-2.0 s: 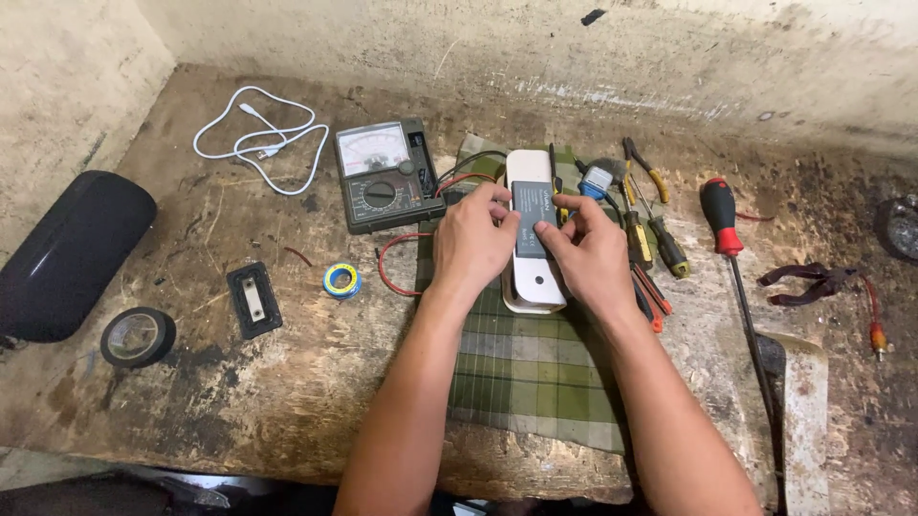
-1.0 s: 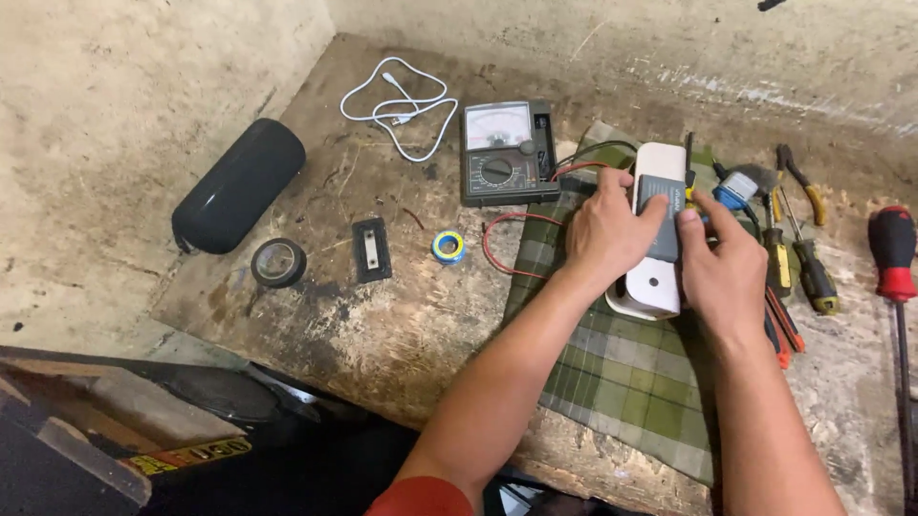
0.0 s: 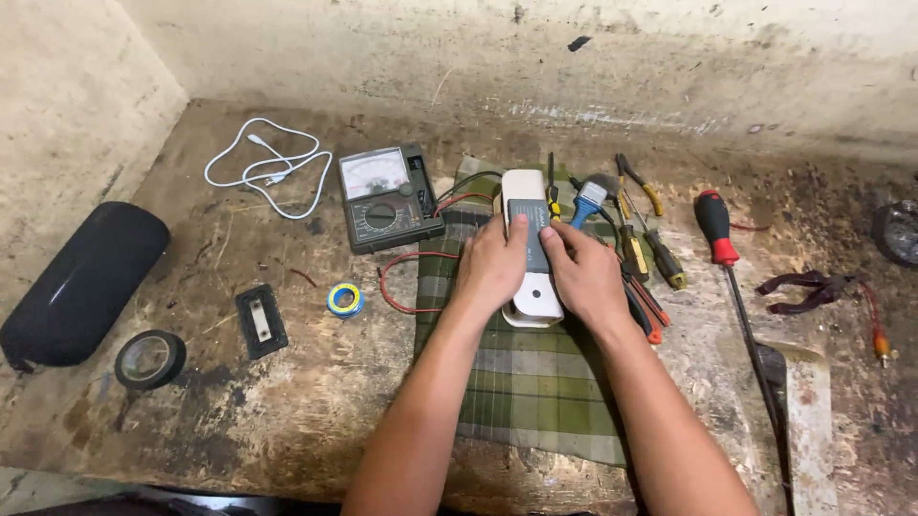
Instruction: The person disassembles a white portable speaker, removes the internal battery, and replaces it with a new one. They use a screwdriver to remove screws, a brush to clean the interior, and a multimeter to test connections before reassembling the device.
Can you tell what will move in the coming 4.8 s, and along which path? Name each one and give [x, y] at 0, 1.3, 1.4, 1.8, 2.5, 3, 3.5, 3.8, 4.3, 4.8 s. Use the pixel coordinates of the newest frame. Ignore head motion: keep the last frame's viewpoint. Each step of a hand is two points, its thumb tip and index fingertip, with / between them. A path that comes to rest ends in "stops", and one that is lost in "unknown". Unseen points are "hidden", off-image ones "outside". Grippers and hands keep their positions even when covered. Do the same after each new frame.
white portable speaker: [528, 247] [543, 235] [541, 235] [529, 237] [532, 237] [532, 237] [531, 238] [525, 235] stops
grey battery cover: [531, 234] [567, 234] [564, 232] [566, 216] [596, 216] [615, 208] [603, 201] [579, 200] [565, 200] [564, 202]
left hand: [521, 213]/[512, 224] [548, 199]/[518, 189] [545, 199]/[517, 196] [536, 200]/[502, 206] [538, 200]/[506, 207] [538, 199]/[508, 208] [538, 196]/[508, 206] [528, 192]/[501, 207] stops
right hand: [545, 231]/[548, 226] [582, 216]/[572, 193] [585, 219]/[582, 187] [570, 228]/[581, 197] [618, 207]/[603, 195] [607, 207]/[629, 198] [623, 210]/[626, 200] [594, 217]/[601, 190] [578, 223]/[582, 194] [578, 229]/[579, 200]

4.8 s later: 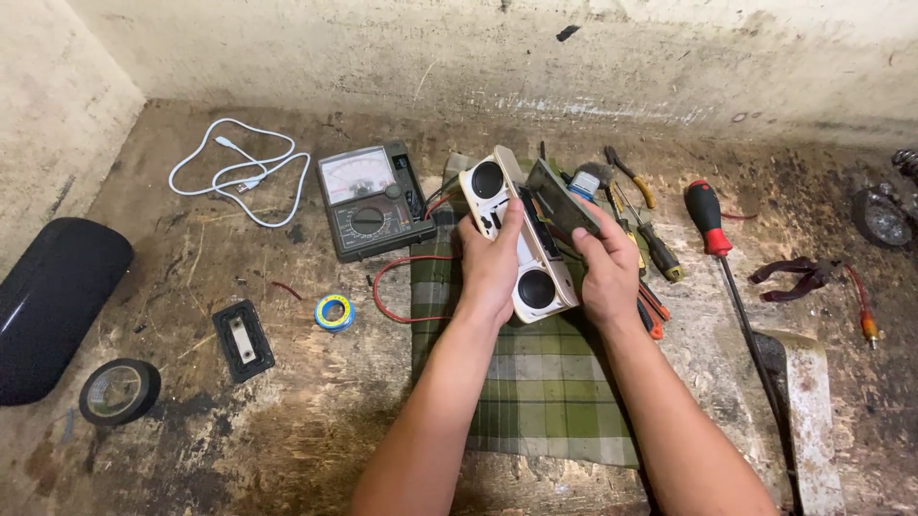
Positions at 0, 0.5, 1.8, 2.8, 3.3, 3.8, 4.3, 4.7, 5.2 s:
white portable speaker: [519, 235] [521, 235] [526, 220] [527, 225] [527, 224] [516, 223] [503, 219] [509, 217] [507, 231]
grey battery cover: [562, 201] [554, 208] [545, 214] [539, 229] [541, 223] [530, 222] [517, 219] [519, 223] [505, 236]
left hand: [531, 195]/[492, 210] [529, 200]/[483, 211] [533, 187]/[503, 167] [553, 201]/[513, 172] [523, 183]/[499, 174] [528, 186]/[487, 168] [503, 190]/[464, 172] [538, 199]/[491, 162] [491, 210]/[499, 176]
right hand: [579, 229]/[577, 198] [569, 233]/[562, 203] [541, 259]/[557, 210] [554, 248]/[569, 200] [535, 258]/[550, 206] [547, 255]/[542, 202] [537, 260]/[531, 207] [538, 262]/[534, 209] [516, 268]/[525, 214]

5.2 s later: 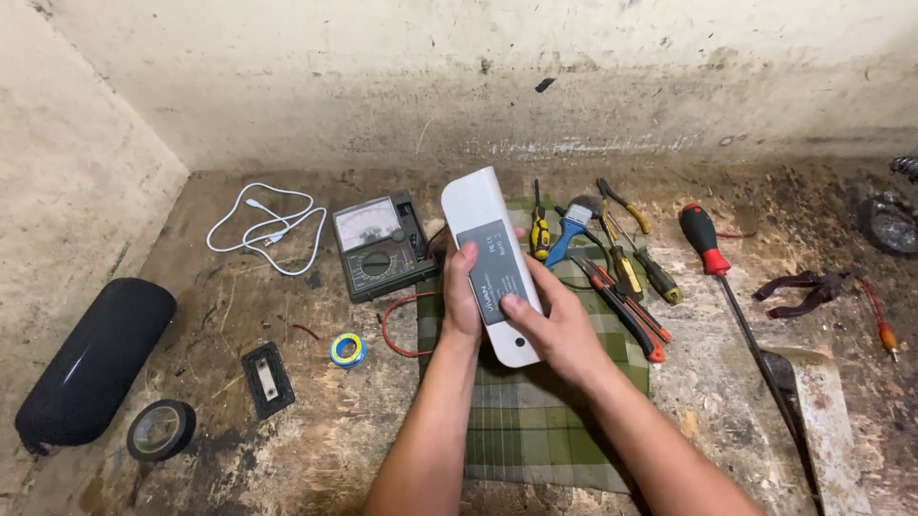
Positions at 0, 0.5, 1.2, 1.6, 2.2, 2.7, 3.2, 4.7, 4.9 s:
white portable speaker: [492, 267] [493, 269] [510, 261] [505, 261] [513, 266] [530, 257] [549, 262] [508, 252] [504, 252]
grey battery cover: [491, 271] [491, 273] [504, 265] [491, 268] [510, 270] [548, 255] hidden hidden hidden
left hand: [477, 248]/[486, 217] [474, 246]/[494, 228] [517, 229]/[520, 226] [486, 223]/[511, 238] [506, 233]/[502, 221] [516, 238]/[497, 224] [534, 250]/[538, 253] [521, 251]/[481, 209] [511, 236]/[483, 214]
right hand: [496, 300]/[509, 250] [501, 298]/[516, 256] [512, 280]/[533, 253] [503, 296]/[541, 247] [509, 283]/[533, 253] [545, 237]/[534, 268] [574, 245]/[520, 261] [521, 273]/[520, 244] [536, 268]/[519, 251]

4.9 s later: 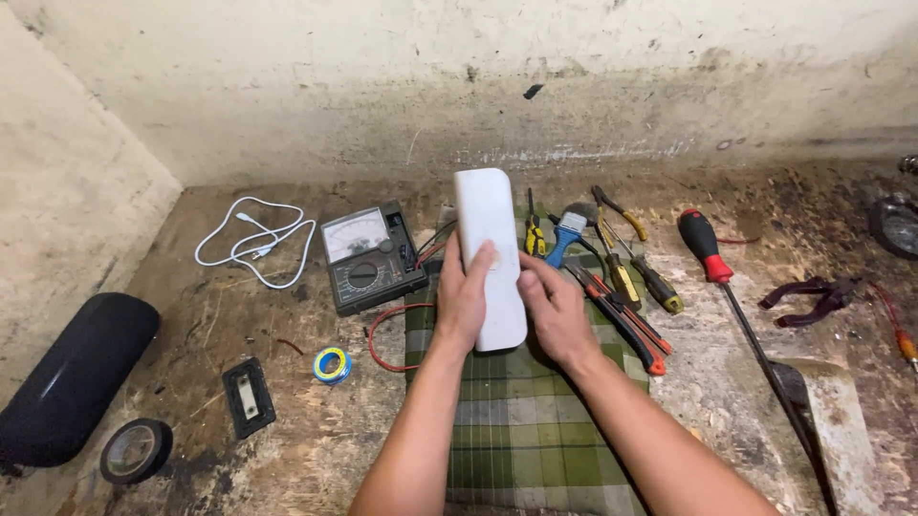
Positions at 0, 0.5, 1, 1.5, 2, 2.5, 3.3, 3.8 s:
white portable speaker: [491, 259] [487, 262] [484, 260] [491, 264] [492, 266] [485, 262] [469, 251] [475, 253]
blue-handled brush: [571, 228] [573, 222] [549, 202] [525, 238] [509, 184] [528, 189] [565, 146] [548, 273]
left hand: [495, 242]/[469, 222] [472, 235]/[489, 234] [447, 235]/[477, 235] [442, 234]/[457, 236] [445, 239]/[460, 239] [475, 230]/[487, 228] [428, 233]/[473, 226] [440, 228]/[475, 240]
right hand: [524, 276]/[508, 259] [546, 275]/[557, 246] [633, 223]/[619, 218] [509, 228]/[522, 228] [491, 167]/[483, 161] [516, 164]/[515, 171] [541, 149]/[558, 149] unknown

